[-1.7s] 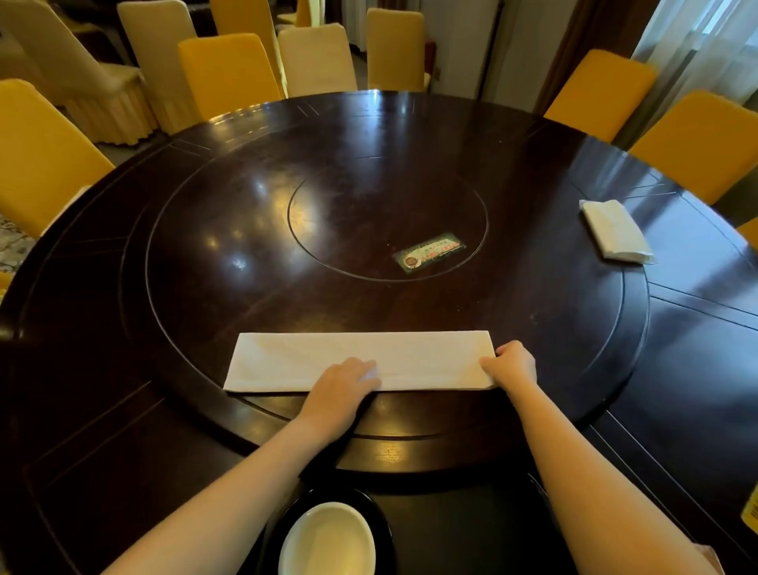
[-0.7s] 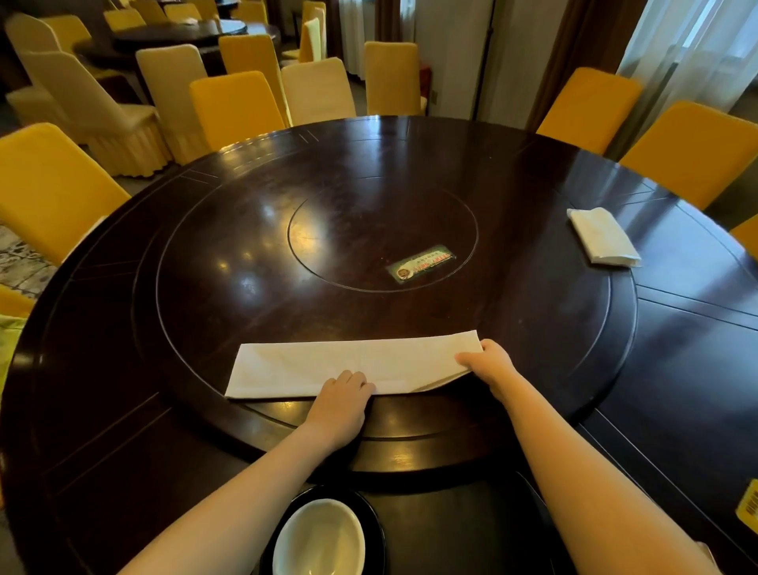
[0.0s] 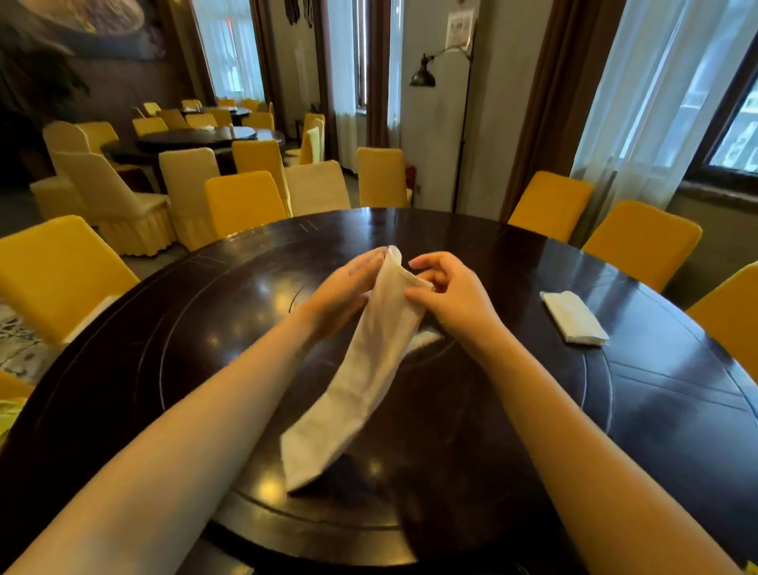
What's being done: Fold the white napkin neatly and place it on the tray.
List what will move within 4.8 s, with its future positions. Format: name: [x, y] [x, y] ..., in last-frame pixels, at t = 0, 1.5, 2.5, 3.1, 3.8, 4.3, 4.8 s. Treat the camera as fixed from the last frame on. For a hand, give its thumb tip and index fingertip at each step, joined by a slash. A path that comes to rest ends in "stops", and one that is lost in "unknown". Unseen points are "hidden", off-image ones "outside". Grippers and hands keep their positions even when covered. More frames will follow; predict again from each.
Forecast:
white cloth napkin: [361, 368] [392, 250] [405, 459] [402, 465] [399, 467] [403, 464] [405, 462]
left hand: [383, 259]/[396, 255] [376, 189]/[375, 181] [382, 461]/[394, 452] [384, 356]/[393, 345] [400, 345]/[403, 340] [399, 347]/[403, 334] [382, 357]/[379, 346]
right hand: [404, 290]/[409, 265] [427, 180]/[421, 179] outside outside [405, 371]/[410, 366] [422, 371]/[418, 367] [423, 368]/[422, 367]

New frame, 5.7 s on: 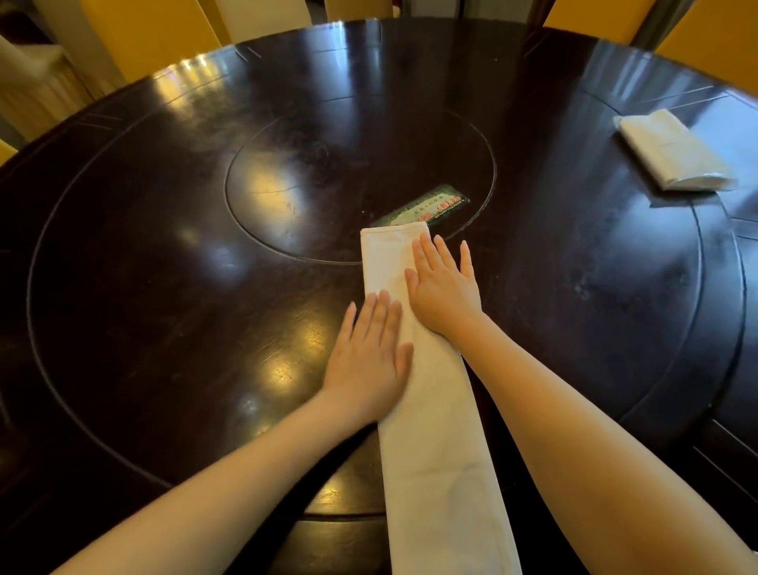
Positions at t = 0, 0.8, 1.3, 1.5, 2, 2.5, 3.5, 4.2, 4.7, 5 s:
white cloth napkin: [426, 391] [432, 376] [429, 365] [431, 374] [438, 403] [413, 337] [411, 395] [418, 401] [416, 389] [421, 391]
left hand: [409, 336]/[394, 292] [434, 387]/[418, 329] [433, 384]/[417, 331] [436, 387]/[419, 327] [448, 376]/[431, 323] [424, 335]/[421, 294] [393, 457]/[389, 445] [393, 475]/[381, 459] [450, 421]/[414, 362] [453, 431]/[406, 365]
right hand: [408, 267]/[417, 236] [412, 227]/[407, 217] [400, 198]/[395, 198] [410, 207]/[405, 208] [423, 222]/[411, 222] [421, 187]/[408, 188] [454, 474]/[446, 458] [469, 492]/[462, 477] [453, 365]/[440, 330] [403, 325]/[398, 287]

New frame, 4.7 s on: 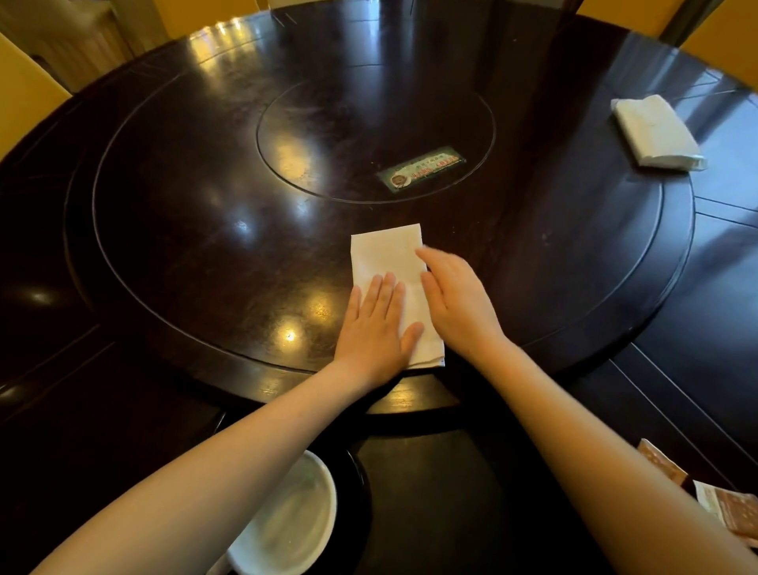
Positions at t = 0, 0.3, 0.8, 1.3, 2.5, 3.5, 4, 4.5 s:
white cloth napkin: [396, 293] [401, 301] [402, 302] [392, 293] [397, 297] [468, 419] [469, 561] outside
left hand: [419, 320]/[398, 278] [420, 325]/[391, 278] [417, 326]/[382, 280] [436, 342]/[440, 302] [388, 333]/[384, 330] [437, 323]/[441, 323] [442, 439]/[460, 435] [439, 451]/[459, 442]
right hand: [423, 270]/[418, 247] [393, 252]/[394, 224] [354, 249]/[340, 226] [410, 247]/[404, 225] [432, 333]/[445, 354] [508, 495]/[501, 484] outside outside

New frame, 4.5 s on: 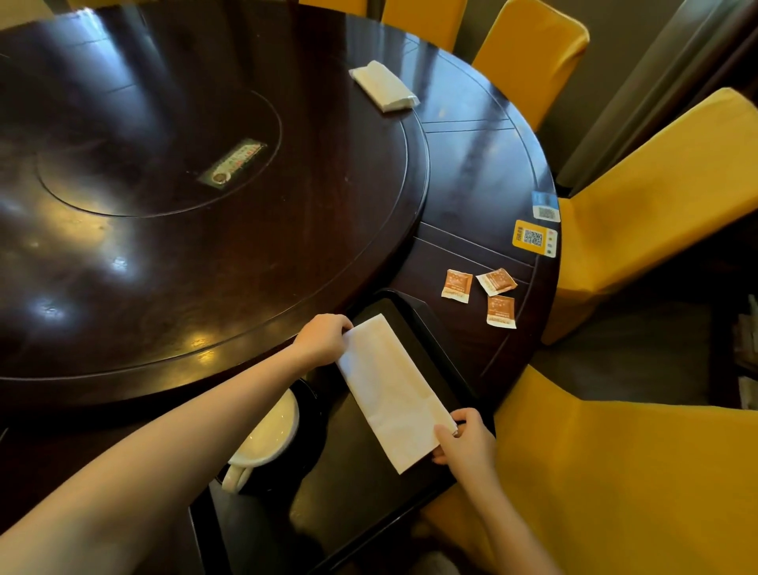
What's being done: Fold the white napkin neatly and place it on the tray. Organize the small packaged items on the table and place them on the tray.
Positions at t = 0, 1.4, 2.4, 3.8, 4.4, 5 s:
orange and white packet: [501, 312] [499, 312] [496, 281] [457, 276] [422, 263] [318, 478]
left hand: [344, 339]/[355, 328] [485, 314]/[474, 304] [487, 286]/[476, 280] [458, 281]/[432, 282] [421, 272]/[418, 260] [317, 494]/[314, 477]
right hand: [439, 427]/[447, 419] [500, 308]/[509, 298] [501, 275]/[502, 269] [459, 275]/[460, 267] [426, 275]/[418, 260] [329, 478]/[321, 470]

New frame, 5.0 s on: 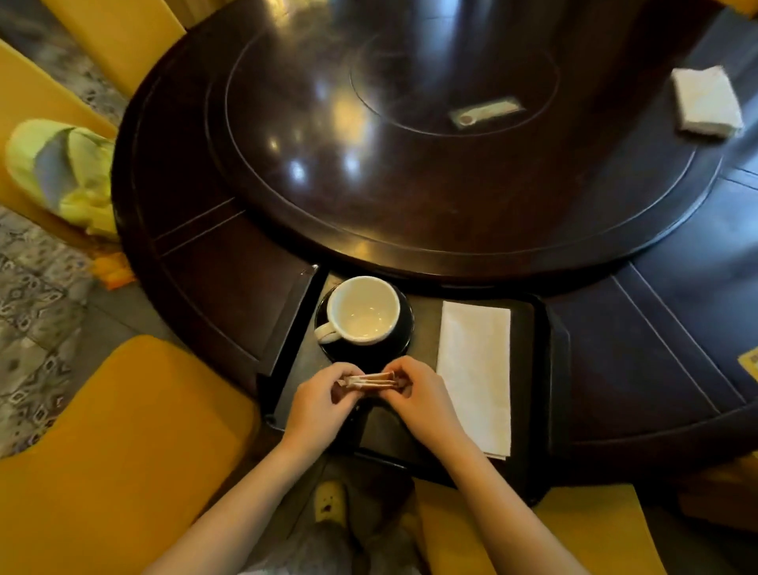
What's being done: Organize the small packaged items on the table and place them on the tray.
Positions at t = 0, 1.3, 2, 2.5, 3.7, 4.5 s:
orange and white packet: [371, 381] [352, 410] stops
black saucer: [365, 326] [365, 326] [362, 333] stops
left hand: [363, 391]/[369, 377] [333, 394]/[335, 380] [330, 341]/[331, 328] [330, 330]/[340, 325] [325, 407]/[334, 378] [437, 432]/[439, 385]
right hand: [378, 389]/[377, 378] [367, 398]/[381, 383] [395, 348]/[396, 354] [375, 344]/[391, 301] [370, 403]/[379, 395] [507, 435]/[507, 417]

